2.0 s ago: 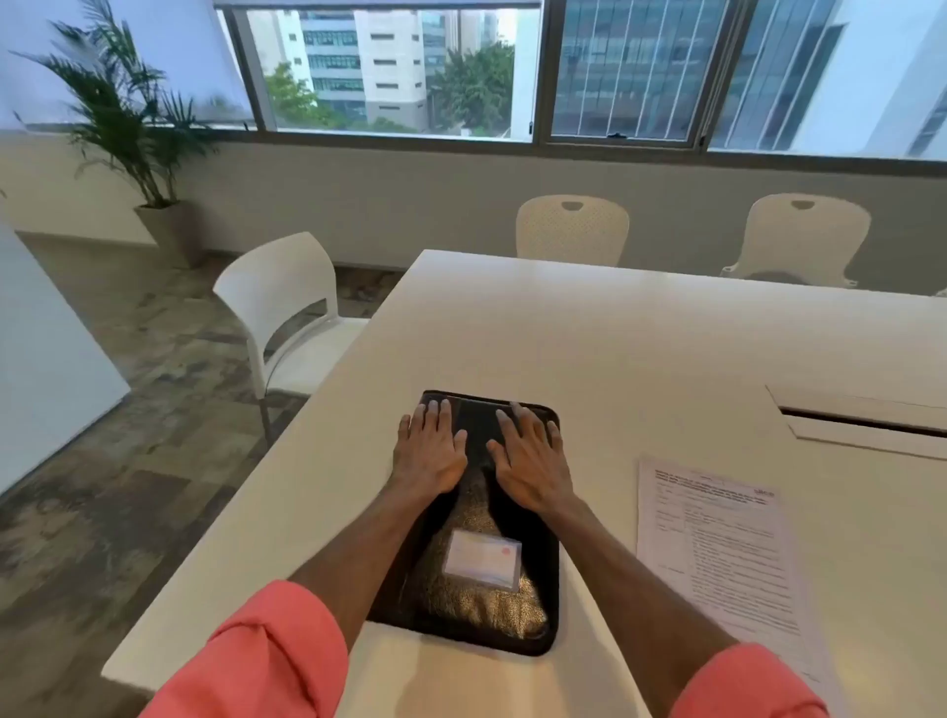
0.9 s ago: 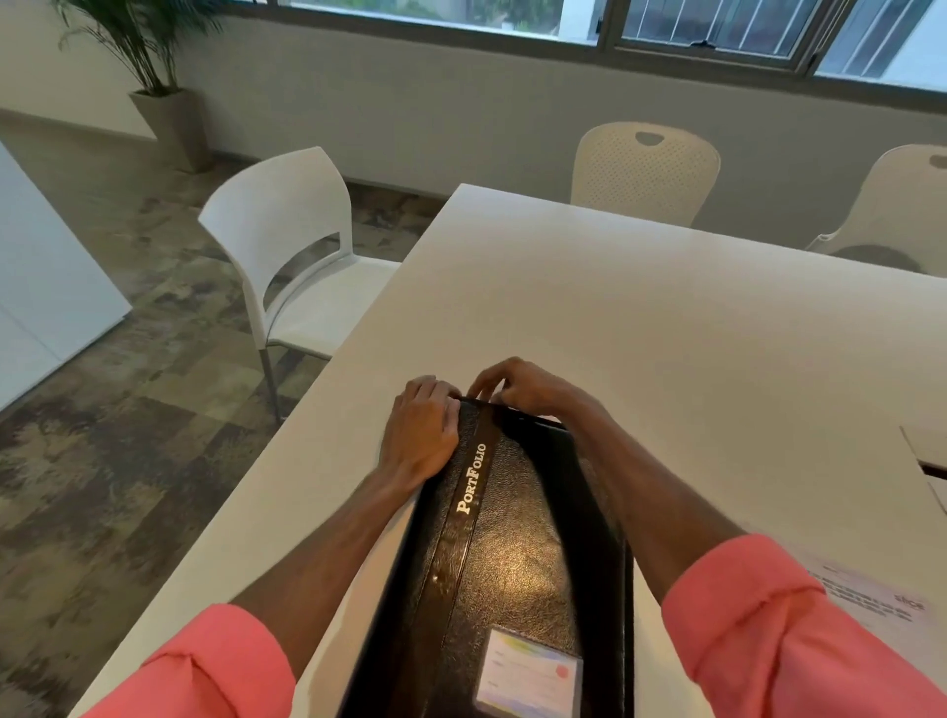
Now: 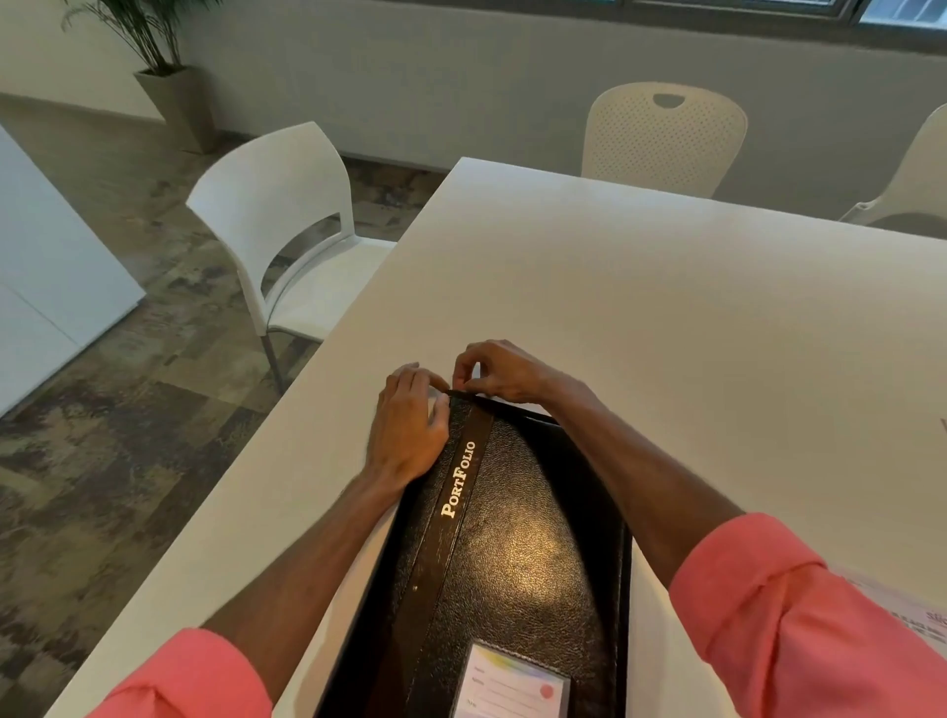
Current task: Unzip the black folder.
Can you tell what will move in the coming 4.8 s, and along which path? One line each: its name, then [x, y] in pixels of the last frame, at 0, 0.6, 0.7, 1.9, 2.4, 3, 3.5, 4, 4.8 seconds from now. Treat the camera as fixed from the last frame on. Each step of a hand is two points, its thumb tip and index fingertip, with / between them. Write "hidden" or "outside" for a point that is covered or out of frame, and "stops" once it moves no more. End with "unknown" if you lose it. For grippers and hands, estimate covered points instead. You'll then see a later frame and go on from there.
black zippered portfolio folder: [488, 570] [490, 568] [490, 568] [499, 586] [496, 592] [497, 592] [488, 603] [498, 593] [493, 615]
left hand: [441, 397]/[441, 387] [447, 396]/[446, 397] [445, 395]/[444, 397] [596, 446]/[593, 424] [595, 446]/[594, 423] [603, 563]/[614, 496] [587, 599]/[596, 534] [589, 582]/[593, 518] [462, 625]/[485, 556]
right hand: [461, 386]/[463, 387] [510, 399]/[511, 401] [526, 404]/[528, 406] [652, 458]/[645, 457] [648, 561]/[644, 556] [640, 624]/[640, 620] [633, 707]/[633, 705] outside outside

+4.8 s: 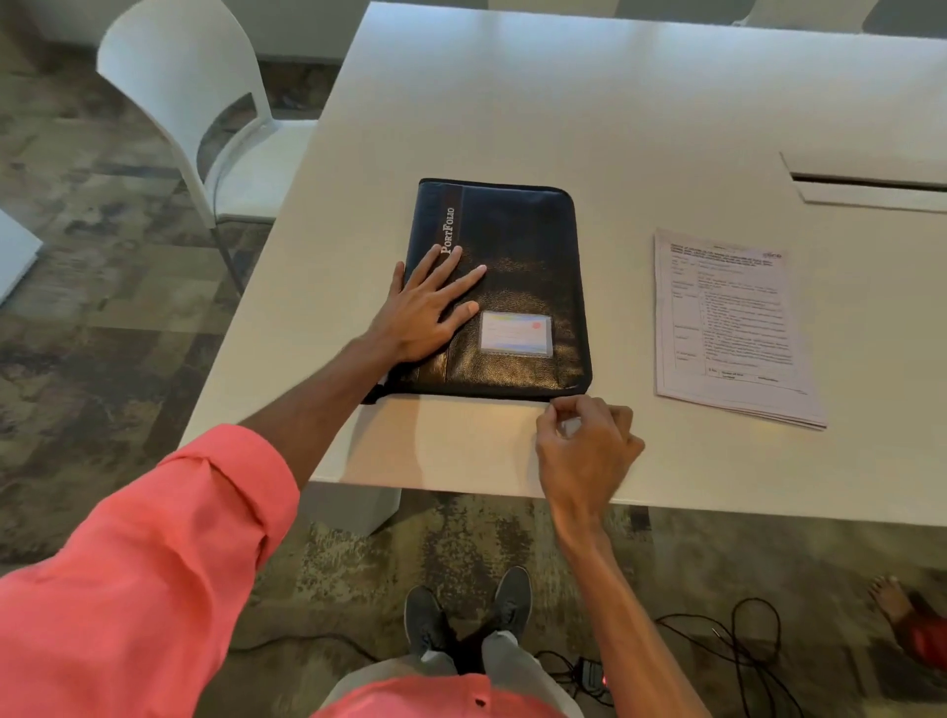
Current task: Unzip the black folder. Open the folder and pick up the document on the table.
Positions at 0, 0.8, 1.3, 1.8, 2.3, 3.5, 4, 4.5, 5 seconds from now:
black zippered portfolio folder: [493, 289] [491, 288] [481, 287] [485, 289] [484, 289] [491, 294] [532, 294] [520, 250] [437, 263]
left hand: [473, 303]/[478, 264] [405, 351]/[411, 325] [445, 406]/[418, 403] [399, 398]/[383, 403] [342, 407]/[333, 397] [421, 266]/[402, 273] [453, 264]/[438, 273] [482, 179]/[474, 186] [348, 130]/[341, 81]
right hand: [548, 413]/[553, 409] [453, 385]/[458, 386] [447, 364]/[456, 321] [452, 367]/[459, 324] [453, 368]/[459, 325] [572, 309]/[585, 306] [611, 305]/[615, 300] [570, 183]/[568, 168] [398, 176]/[395, 145]

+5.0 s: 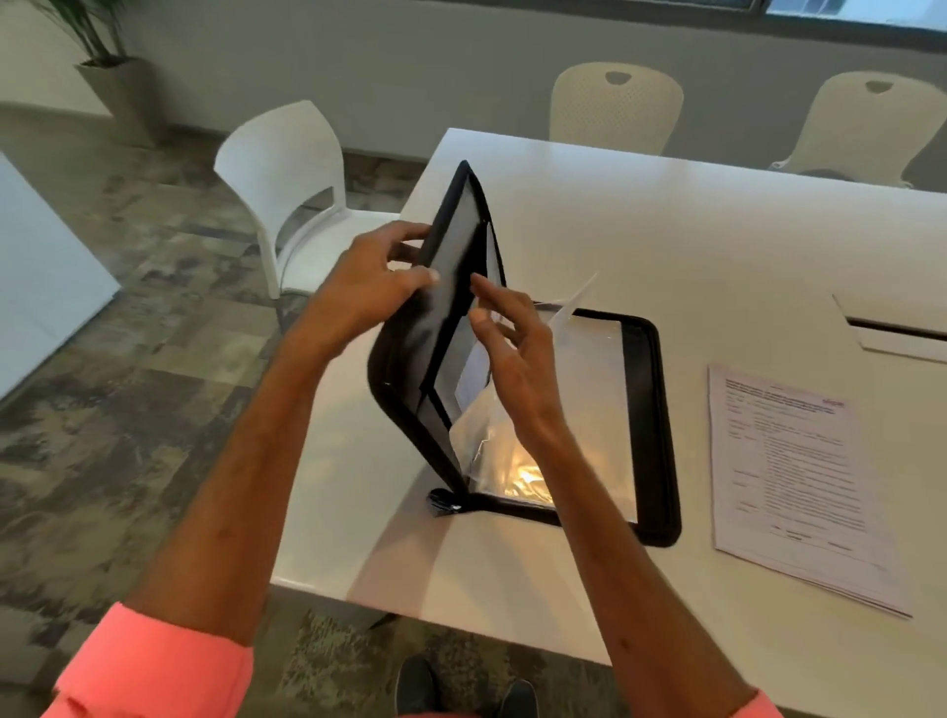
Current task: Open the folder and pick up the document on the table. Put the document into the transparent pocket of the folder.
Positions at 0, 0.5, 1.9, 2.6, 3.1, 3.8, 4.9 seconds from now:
black zippered portfolio folder: [496, 385] [480, 397] [471, 398] stops
printed paper document: [799, 483] [799, 483] [799, 483] [794, 480] [795, 477] [813, 428] [825, 324]
left hand: [438, 272]/[436, 228] [347, 347]/[315, 304] [645, 389]/[610, 334] [752, 429]/[711, 394] [745, 422]/[707, 395] [748, 374]/[705, 356] [731, 314]/[732, 311]
right hand: [476, 313]/[475, 283] [505, 377]/[517, 349] [732, 437]/[726, 409] [870, 471]/[879, 459] [853, 464]/[865, 472] [885, 419]/[891, 420] [846, 367]/[837, 345]

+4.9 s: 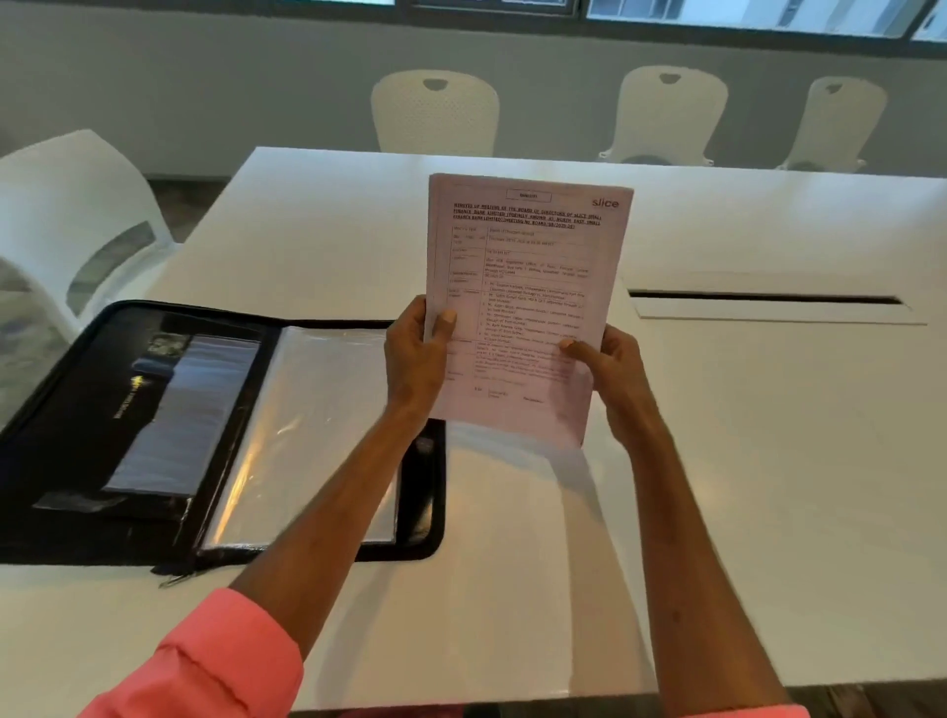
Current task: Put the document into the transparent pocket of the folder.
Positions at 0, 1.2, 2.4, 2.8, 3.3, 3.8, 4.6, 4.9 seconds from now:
printed paper document: [522, 308] [397, 242] [403, 198] [379, 194] [365, 213] [352, 229] [365, 249] [358, 244]
left hand: [449, 310]/[455, 306] [283, 320]/[304, 316] [335, 342]/[332, 315] [343, 346]/[347, 337] [339, 339]/[342, 332] [333, 323]/[332, 321] [283, 323]/[288, 324] [280, 319]/[286, 321]
right hand: [564, 344]/[558, 324] [435, 277]/[435, 275] [427, 244]/[433, 239] [410, 242]/[409, 241] [401, 257]/[398, 256] [395, 257]/[391, 257] [402, 270]/[403, 271] [398, 263]/[398, 263]

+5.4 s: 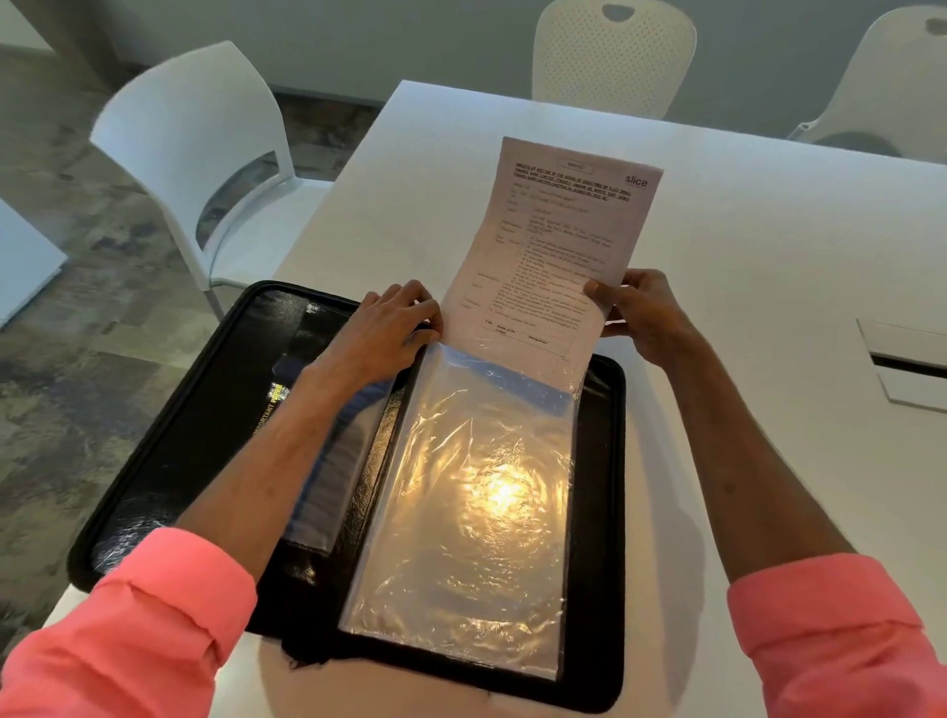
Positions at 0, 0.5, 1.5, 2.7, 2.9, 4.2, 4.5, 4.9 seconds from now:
printed paper document: [549, 264] [548, 266] [545, 254] [529, 286] [527, 284] [514, 340] [508, 343] [502, 372]
left hand: [436, 334]/[435, 325] [434, 335]/[442, 325] [441, 326]/[440, 322] [506, 364]/[500, 352] [522, 356]/[515, 348] [528, 359]/[511, 354] [494, 355]/[487, 350] [491, 351]/[485, 346]
right hand: [589, 288]/[586, 282] [588, 290]/[584, 287] [587, 285]/[583, 280] [570, 295]/[566, 287] [569, 293]/[568, 285] [562, 332]/[556, 318] [554, 286]/[558, 277] [564, 328]/[554, 302]

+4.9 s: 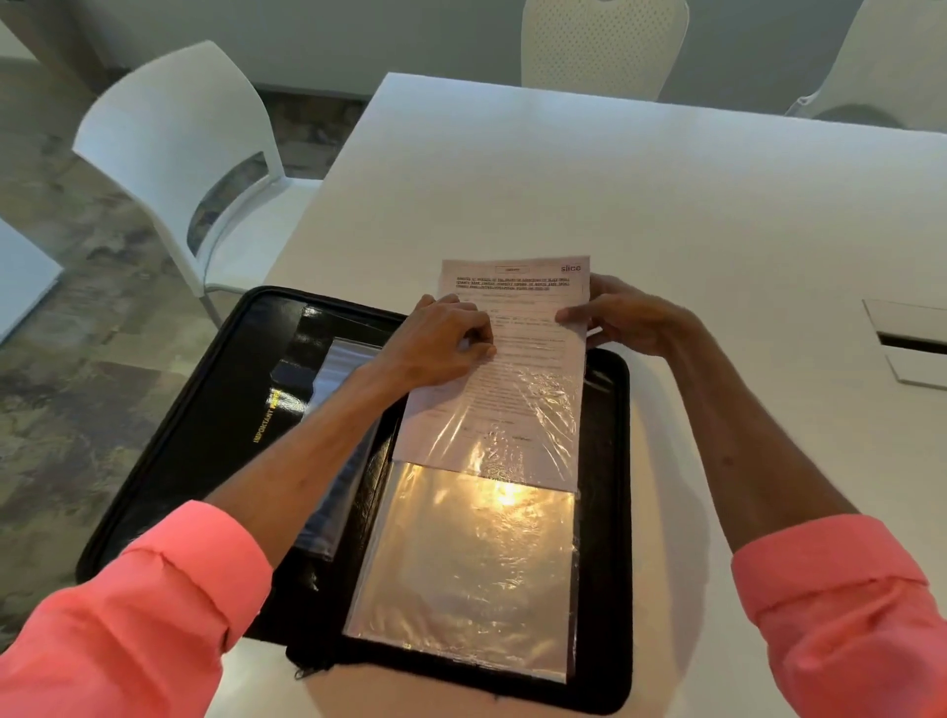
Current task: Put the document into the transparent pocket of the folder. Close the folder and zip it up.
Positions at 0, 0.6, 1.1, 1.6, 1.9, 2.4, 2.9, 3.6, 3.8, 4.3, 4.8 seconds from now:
black zippered portfolio folder: [373, 491] [373, 491] [373, 491] [373, 491] [373, 491] [373, 491] [373, 491] [373, 491] [361, 502] [341, 521] [411, 549]
printed paper document: [500, 370] [496, 406] [485, 452] [480, 491] [475, 507] [476, 506] [471, 515] stops
left hand: [489, 348]/[483, 343] [492, 349]/[487, 342] [492, 347]/[484, 335] [494, 346]/[485, 338] [492, 343]/[486, 338] [493, 353]/[491, 336] [480, 398]/[480, 354] [211, 409]/[174, 381] [173, 416]/[143, 401] [86, 364]/[129, 364] [275, 396]/[337, 324]
right hand: [563, 321]/[552, 294] [556, 297]/[548, 293] [530, 329]/[528, 324] [522, 368]/[530, 359] [529, 377]/[525, 372] [543, 366]/[534, 346] [510, 422]/[535, 380] [292, 456]/[304, 393] [269, 456]/[290, 397] [220, 442]/[263, 376] [384, 381]/[350, 373]

